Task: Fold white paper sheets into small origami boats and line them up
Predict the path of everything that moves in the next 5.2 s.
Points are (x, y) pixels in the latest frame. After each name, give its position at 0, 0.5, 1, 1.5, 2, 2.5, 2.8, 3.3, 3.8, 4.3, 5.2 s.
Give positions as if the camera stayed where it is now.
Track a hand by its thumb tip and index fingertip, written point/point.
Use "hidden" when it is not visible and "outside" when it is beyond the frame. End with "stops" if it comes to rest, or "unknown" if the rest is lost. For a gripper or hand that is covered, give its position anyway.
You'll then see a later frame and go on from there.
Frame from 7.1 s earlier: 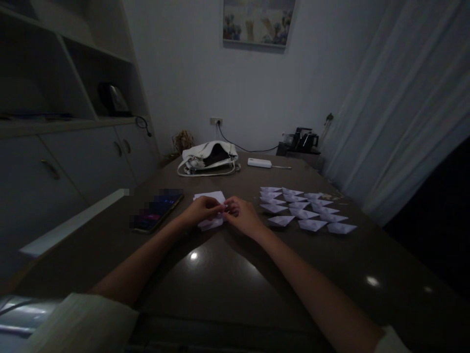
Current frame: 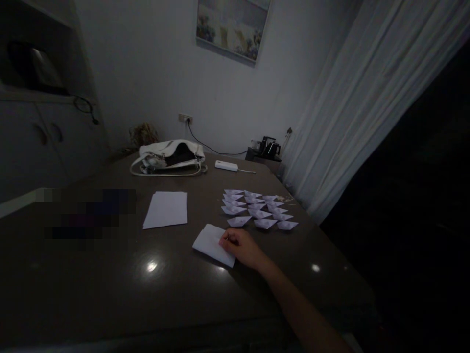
white paper sheet: (215, 245) (215, 245) (213, 254) (216, 254) (218, 254) (218, 253) (218, 254) (219, 254) (214, 233) (205, 248) (207, 250)
right hand: (220, 242)/(222, 246) (220, 242)/(222, 247) (214, 254)/(217, 256) (225, 243)/(224, 246) (223, 245)/(223, 245) (223, 243)/(223, 244) (223, 244)/(224, 244) (224, 245)/(224, 244) (241, 221)/(225, 229) (215, 247)/(213, 245) (215, 245)/(220, 241)

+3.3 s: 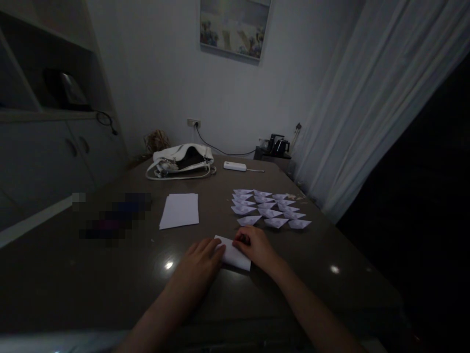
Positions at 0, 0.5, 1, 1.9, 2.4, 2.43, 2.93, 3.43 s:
white paper sheet: (231, 253) (225, 233) (217, 247) (219, 248) (219, 254) (219, 256) (222, 260) (227, 249)
left hand: (219, 264)/(226, 250) (216, 237)/(219, 232) (221, 233)/(221, 229) (218, 230)/(219, 227) (219, 232)/(221, 235) (218, 231)/(220, 236) (214, 230)/(213, 246) (222, 237)/(221, 260)
right hand: (236, 244)/(236, 243) (251, 221)/(235, 228) (226, 246)/(224, 244) (226, 244)/(231, 240) (230, 233)/(233, 241) (229, 234)/(233, 242) (230, 237)/(236, 245) (238, 228)/(244, 238)

